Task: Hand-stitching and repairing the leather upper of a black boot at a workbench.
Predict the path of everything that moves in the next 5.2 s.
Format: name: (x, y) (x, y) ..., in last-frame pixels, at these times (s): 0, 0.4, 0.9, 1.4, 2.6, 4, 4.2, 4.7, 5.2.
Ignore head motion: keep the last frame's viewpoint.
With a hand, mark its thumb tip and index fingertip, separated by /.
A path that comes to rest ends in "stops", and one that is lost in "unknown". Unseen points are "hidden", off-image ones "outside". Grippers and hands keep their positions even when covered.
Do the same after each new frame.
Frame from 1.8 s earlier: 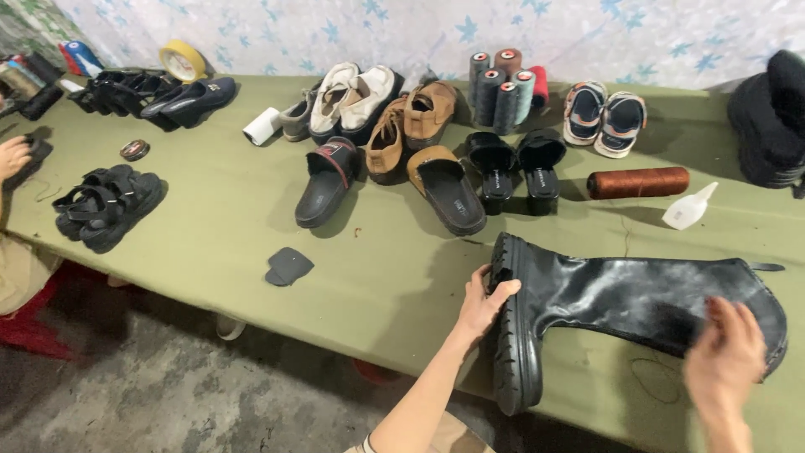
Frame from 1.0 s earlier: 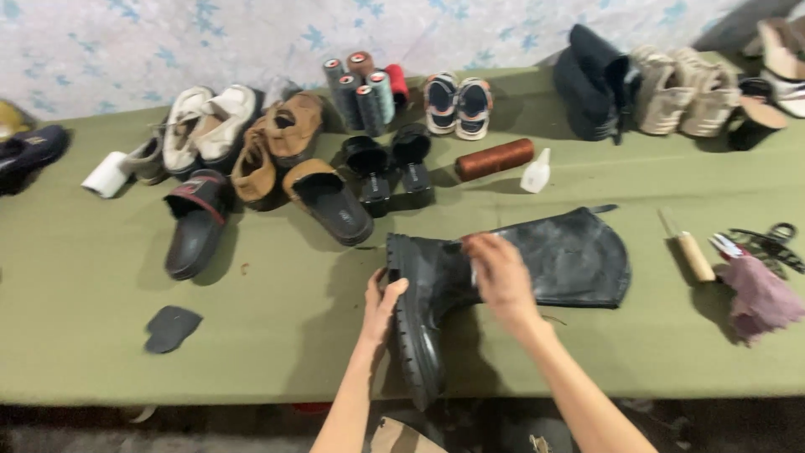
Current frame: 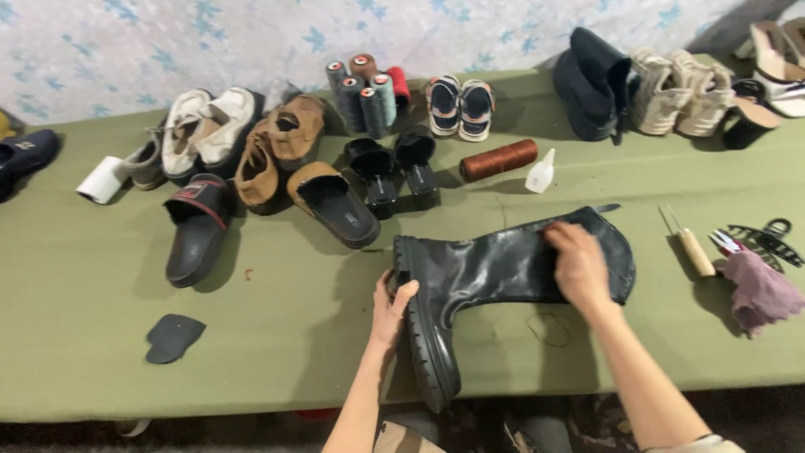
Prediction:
tall black leather boot: (488, 269) (493, 267) (489, 269) (488, 270) (489, 270) (490, 269) (487, 269) (489, 271) (497, 216)
small reddish-brown polishing sponge: (553, 232) (460, 264) (550, 250) (568, 281) (511, 265) (457, 241) (513, 235) (604, 248) (658, 200)
left hand: (424, 280)/(396, 268) (424, 280)/(396, 270) (426, 280)/(400, 269) (425, 281)/(398, 270) (420, 283)/(393, 271) (419, 279)/(393, 270) (415, 282)/(388, 271) (423, 282)/(384, 274) (416, 285)/(358, 219)
right hand: (563, 247)/(544, 233) (474, 280)/(454, 265) (566, 267)/(544, 247) (585, 306)/(570, 281) (522, 281)/(507, 266) (469, 256)/(459, 243) (522, 242)/(507, 234) (612, 254)/(631, 235) (663, 208)/(662, 197)

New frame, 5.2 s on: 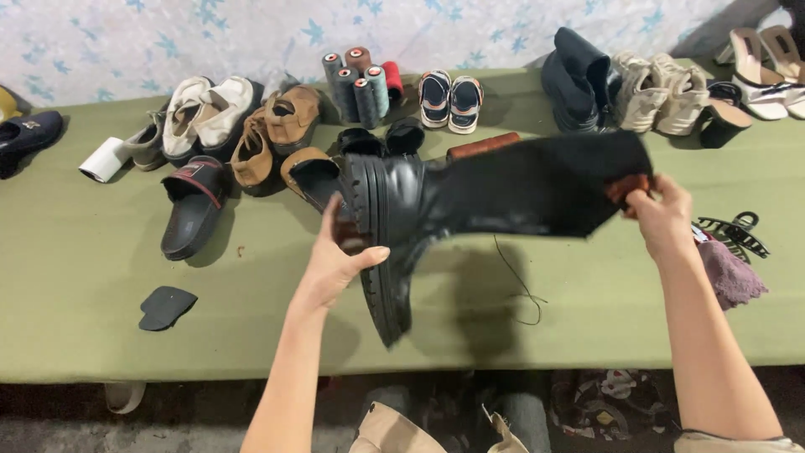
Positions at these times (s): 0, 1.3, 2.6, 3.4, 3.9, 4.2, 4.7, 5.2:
tall black leather boot: (472, 198) (487, 265) stops
small reddish-brown polishing sponge: (626, 190) (474, 260) (548, 210) (466, 248) (488, 253) (494, 253) (567, 210) (519, 251)
left hand: (386, 250)/(339, 193) (435, 273)/(370, 257) (435, 272)/(376, 256) stops
right hand: (631, 198)/(630, 188) (497, 277)/(474, 265) (561, 224)/(546, 212) (469, 266)/(451, 247) (496, 269)/(483, 258) (505, 270)/(494, 259) (566, 232)/(574, 211) (525, 267)/(515, 258)

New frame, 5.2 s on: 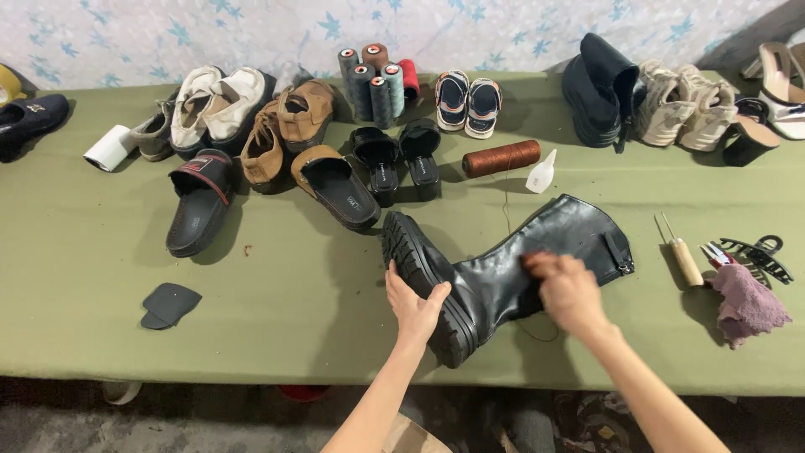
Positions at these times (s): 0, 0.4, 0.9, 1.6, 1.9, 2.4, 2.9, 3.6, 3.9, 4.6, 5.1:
small reddish-brown polishing sponge: (535, 263) (493, 279) (496, 269) (512, 266) (516, 296) (506, 284) (617, 263) (507, 283) (483, 296) (457, 295) (450, 275)
left hand: (448, 284)/(391, 262) (451, 284)/(393, 262) (449, 284)/(392, 261) (449, 282)/(393, 258) (434, 279)/(388, 252) (433, 278)/(388, 252) (431, 279)/(387, 252) (433, 278)/(388, 251) (433, 280)/(388, 252) (424, 279)/(388, 255) (422, 278)/(385, 253)
right hand: (541, 280)/(530, 270) (498, 298)/(492, 285) (500, 289)/(496, 271) (509, 278)/(510, 270) (527, 310)/(517, 298) (519, 300)/(512, 286) (624, 283)/(623, 269) (514, 306)/(498, 281) (495, 320)/(483, 299) (470, 315)/(459, 294) (457, 271)/(446, 268)

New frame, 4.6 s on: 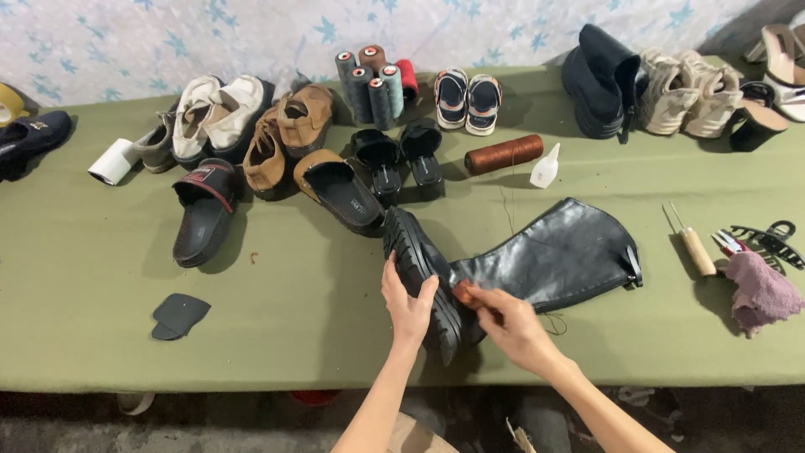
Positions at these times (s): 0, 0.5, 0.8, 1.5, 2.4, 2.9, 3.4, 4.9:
small reddish-brown polishing sponge: (465, 292) (457, 272) (412, 210) (463, 304) (460, 297) (455, 273) (492, 354) (491, 310)
right hand: (480, 311)/(467, 291) (464, 268)/(454, 265) (427, 216)/(416, 205) (480, 307)/(469, 309) (484, 310)/(452, 291) (477, 281)/(449, 265) (508, 360)/(484, 342) (505, 325)/(489, 305)

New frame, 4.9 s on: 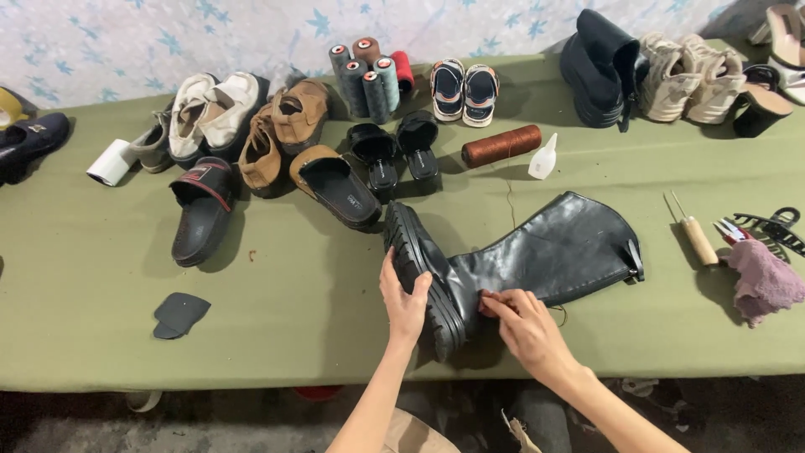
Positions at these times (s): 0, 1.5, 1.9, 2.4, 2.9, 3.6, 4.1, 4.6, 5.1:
small reddish-brown polishing sponge: (488, 303) (515, 260) (572, 250) (575, 224) (570, 212) (587, 200) (555, 231) (617, 247) (576, 270)
right hand: (503, 318)/(486, 298) (522, 272)/(509, 256) (570, 260)/(570, 245) (565, 254)/(552, 231) (562, 243)/(558, 210) (561, 218)/(579, 196) (525, 260)/(541, 228) (578, 267)/(608, 243) (526, 299)/(562, 269)

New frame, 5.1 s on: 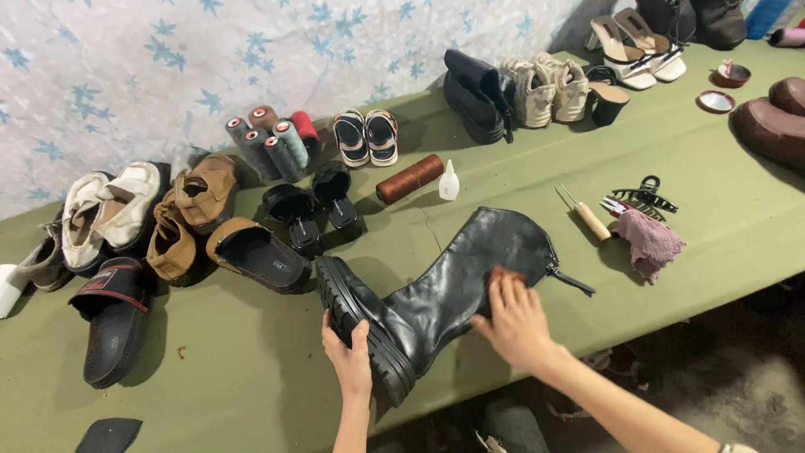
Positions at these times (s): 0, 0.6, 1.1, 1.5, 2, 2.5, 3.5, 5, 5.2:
small reddish-brown polishing sponge: (504, 277) (524, 255) (483, 266) (465, 267) (485, 227) (450, 269) (406, 298) (406, 335) (413, 352)
right hand: (469, 316)/(492, 279) (498, 284)/(514, 254) (478, 305)/(473, 269) (470, 305)/(454, 269) (474, 252)/(475, 232) (461, 284)/(444, 264) (421, 322)/(403, 296) (419, 355)/(404, 331) (433, 379)/(416, 349)

